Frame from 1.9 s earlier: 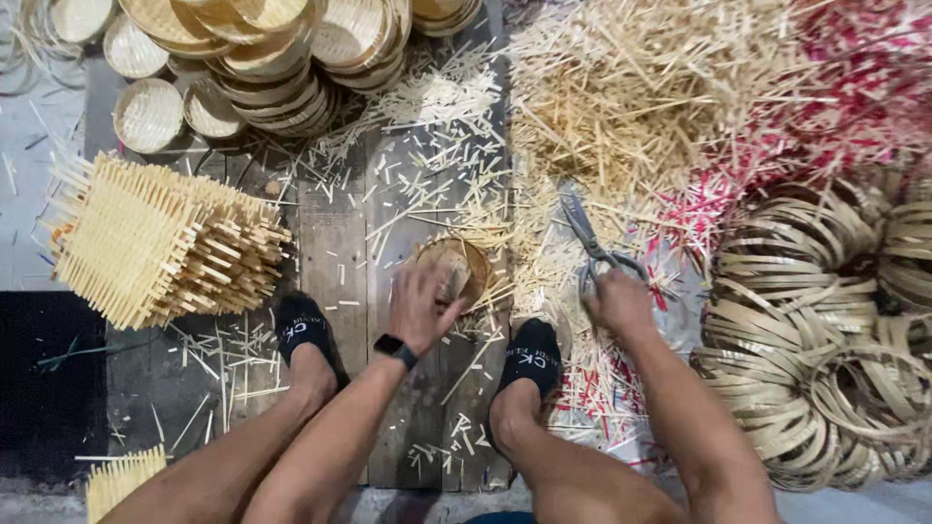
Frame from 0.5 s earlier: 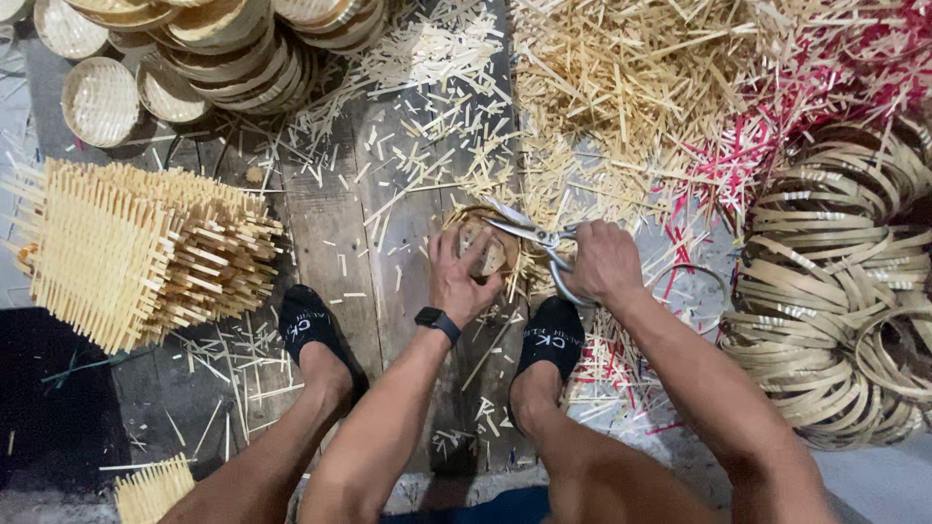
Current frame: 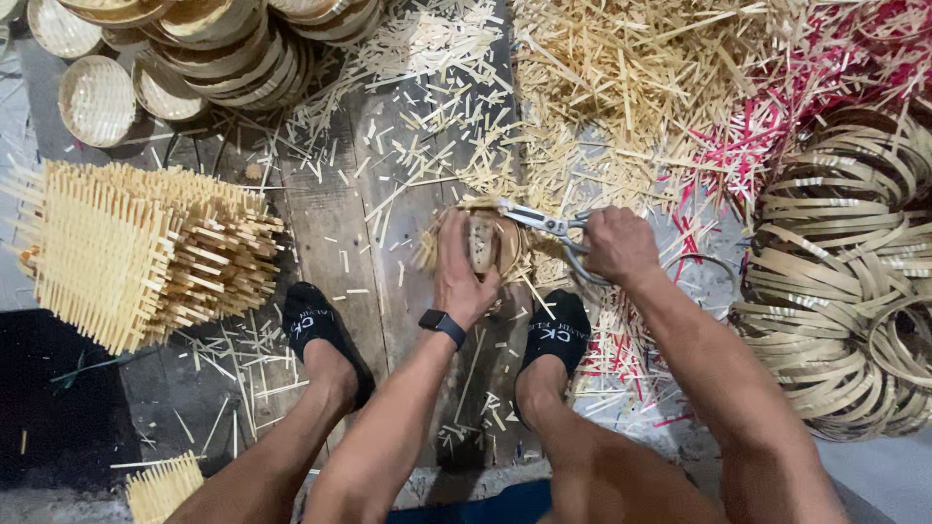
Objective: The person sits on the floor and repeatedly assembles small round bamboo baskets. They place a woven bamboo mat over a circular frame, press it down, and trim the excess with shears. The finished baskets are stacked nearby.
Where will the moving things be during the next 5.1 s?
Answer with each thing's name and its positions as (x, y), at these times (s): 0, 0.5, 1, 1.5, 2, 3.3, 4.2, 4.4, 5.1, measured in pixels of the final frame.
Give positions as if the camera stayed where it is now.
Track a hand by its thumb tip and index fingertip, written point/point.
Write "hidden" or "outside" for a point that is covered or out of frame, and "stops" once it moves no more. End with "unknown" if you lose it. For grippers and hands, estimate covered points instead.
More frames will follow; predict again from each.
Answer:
large metal shears: (555, 227) (557, 228) (545, 226) (550, 227) (557, 228) (625, 195) stops
round wooden mold with block handle: (482, 245) (487, 245) (487, 248) (482, 241) (481, 245) (496, 266) (493, 254) (490, 253) (514, 270)
small round woven bamboo basket: (479, 242) (481, 244) (484, 245) (482, 238) (478, 242) (497, 257) (493, 256) (490, 253) (466, 253)
left hand: (489, 267)/(461, 213) (477, 272)/(479, 221) (509, 269)/(511, 226) (499, 272)/(513, 245) (492, 275)/(474, 228) (483, 228)/(485, 220) (477, 273)/(477, 274) (468, 271)/(470, 278) (433, 226)/(446, 235)
right hand: (582, 241)/(599, 226) (577, 245)/(601, 225) (568, 249)/(591, 222) (576, 242)/(598, 222) (578, 242)/(600, 227) (558, 249)/(570, 231) (528, 261)/(529, 266) (527, 265)/(525, 269) (527, 278)/(531, 274)

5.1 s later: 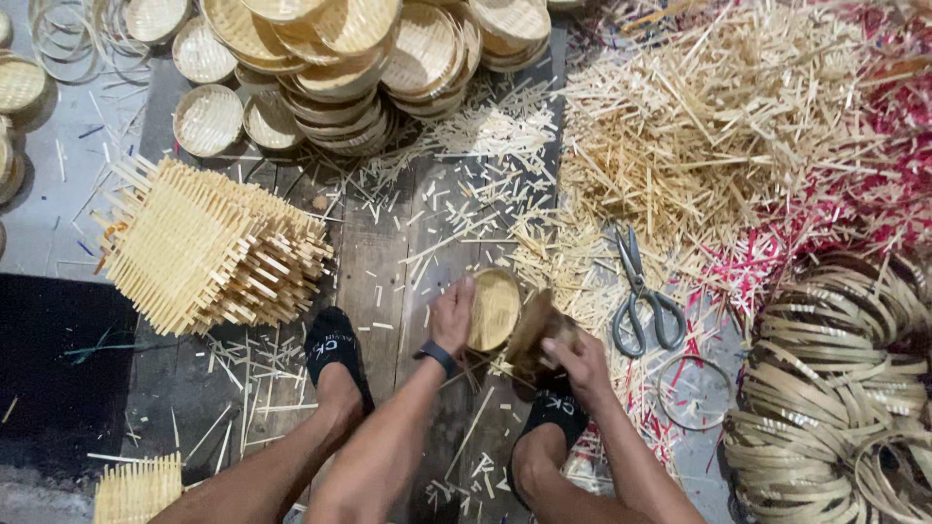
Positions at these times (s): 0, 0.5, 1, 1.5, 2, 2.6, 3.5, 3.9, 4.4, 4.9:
round wooden mold with block handle: (536, 332) (548, 322) (494, 311) (499, 317) (499, 317) hidden hidden hidden hidden hidden
woven bamboo mat: (175, 245) (175, 245) (175, 245) (180, 242) (423, 278) (492, 315) stops
thin bamboo ring: (695, 392) (695, 392) (695, 392) (695, 392) (695, 392) (695, 392) (565, 342) (546, 387) (538, 412) (515, 361)
left hand: (469, 279)/(476, 290) (491, 255)/(480, 252) (407, 272)/(382, 246) (151, 289)/(144, 295) (366, 288)/(342, 273) (456, 308)/(435, 288) (553, 294)/(569, 293) (551, 315)/(554, 342) (505, 302)/(530, 348) (504, 307)/(506, 328)
right hand: (547, 341)/(550, 339) (565, 337)/(555, 332) (520, 331)/(518, 332) (527, 337)/(519, 355) (561, 317)/(543, 317) (531, 321)/(540, 315) (653, 374)/(641, 364) (571, 347)/(575, 334) (528, 349)/(525, 334) (562, 323)/(551, 347)

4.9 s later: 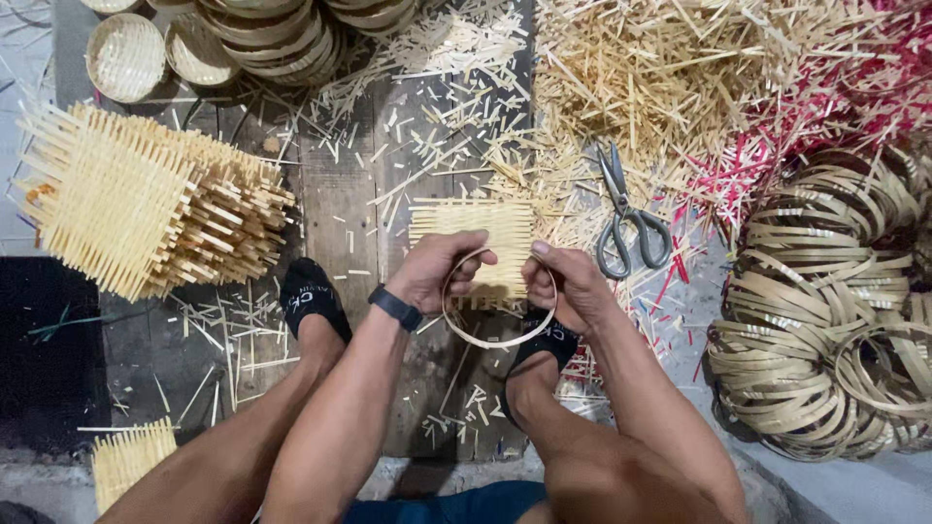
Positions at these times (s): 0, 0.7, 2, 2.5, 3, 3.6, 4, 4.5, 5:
thin bamboo ring: (499, 295) (505, 265) (474, 253) (473, 253) (478, 251) (482, 254) (480, 252) stops
left hand: (479, 236)/(483, 259) (451, 250)/(446, 240) (430, 250)/(424, 241) (432, 243)/(425, 238) (473, 206)/(472, 204) (476, 201)/(473, 201) (473, 196)/(471, 203) (437, 217)/(433, 227) (450, 218)/(425, 202)
right hand: (541, 248)/(532, 274) (558, 259)/(566, 256) (511, 250)/(518, 241) (509, 243)/(514, 235) (461, 294)/(465, 314) (506, 225)/(515, 229) (502, 211)/(508, 220) (445, 204)/(461, 205) (610, 208)/(634, 193)

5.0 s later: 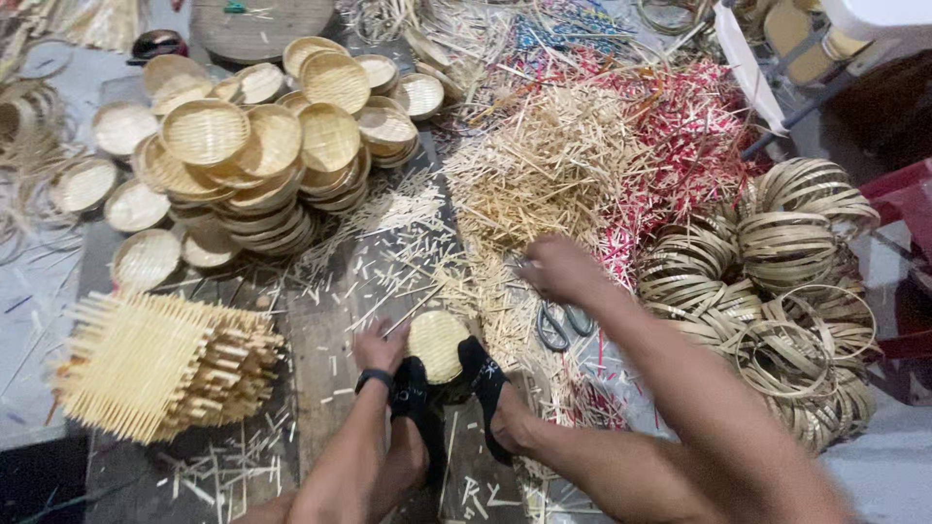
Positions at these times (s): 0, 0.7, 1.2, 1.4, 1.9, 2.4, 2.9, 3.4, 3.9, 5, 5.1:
large metal shears: (553, 309) (547, 302) (551, 346) (516, 342) (503, 331) (494, 329) stops
left hand: (413, 319)/(391, 315) (448, 374)/(439, 358) (444, 359)/(450, 316) (452, 359)/(429, 315) (454, 351)/(435, 316) (454, 350)/(439, 314) (441, 362)/(447, 323) (445, 359)/(437, 321) (453, 354)/(436, 316) (444, 360)/(446, 319) (455, 359)/(445, 321)
right hand: (512, 274)/(526, 265) (558, 329)/(573, 303) (534, 350)/(559, 346) (518, 346)/(530, 325) (512, 337)/(529, 317) (510, 333)/(521, 312) stops

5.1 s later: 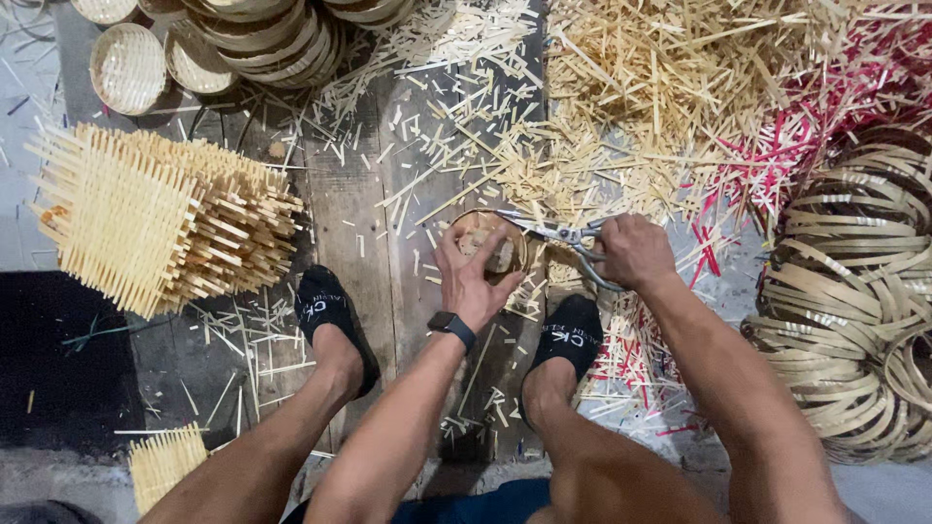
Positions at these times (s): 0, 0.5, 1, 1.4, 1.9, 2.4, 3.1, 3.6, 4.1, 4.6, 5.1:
large metal shears: (566, 234) (563, 236) (564, 233) (584, 216) (639, 199) stops
round wooden mold with block handle: (488, 246) (487, 246) (486, 245) (490, 247) (505, 271) (509, 246) (511, 262) (525, 261) (565, 266) (505, 258) (482, 263)
woven bamboo mat: (486, 246) (486, 245) (484, 243) (489, 243) (508, 260) (507, 249) (501, 250) (509, 246) (435, 104) hidden hidden
thin bamboo ring: (486, 246) (486, 245) (484, 243) (489, 243) (508, 260) (507, 249) (501, 250) (509, 246) (435, 104) hidden hidden
left hand: (506, 279)/(502, 230) (503, 283)/(514, 245) (501, 280)/(512, 258) (500, 275)/(500, 245) (502, 230)/(504, 219) (470, 246)/(474, 248) (479, 277)/(471, 264) (496, 236)/(499, 232) (364, 91)/(410, 103) (477, 244)/(481, 240) (195, 238)/(114, 211)
right hand: (589, 248)/(609, 227) (586, 247)/(605, 231) (580, 253)/(603, 228) (590, 242)/(617, 228) (538, 254)/(541, 249) (541, 265)/(535, 269) (543, 264)/(547, 263) (515, 277)/(526, 259) (583, 276)/(562, 271) (552, 260)/(522, 253) (521, 273)/(517, 277)

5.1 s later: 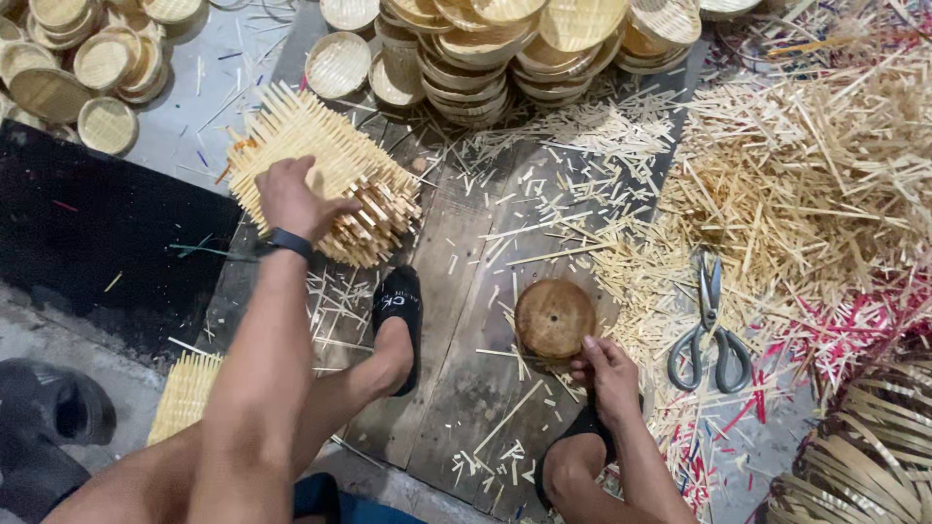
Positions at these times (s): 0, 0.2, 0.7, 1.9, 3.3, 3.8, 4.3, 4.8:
woven bamboo mat: (303, 157) (300, 154) (556, 297) (557, 313) stops
thin bamboo ring: hidden hidden hidden outside (684, 464) (645, 398) (625, 373) (572, 323)
left hand: (352, 204)/(309, 161) (335, 203)/(309, 179) (534, 348)/(554, 334) (492, 286)/(471, 259) (711, 329)/(721, 398) (635, 304)/(641, 342) (612, 297)/(596, 321) (542, 286)/(535, 284)
right hand: (589, 342)/(581, 345) (591, 344)/(582, 350) (634, 333)/(607, 326) outside (713, 425)/(718, 409) (649, 356)/(666, 331) (706, 348)/(673, 368) (616, 331)/(621, 325)

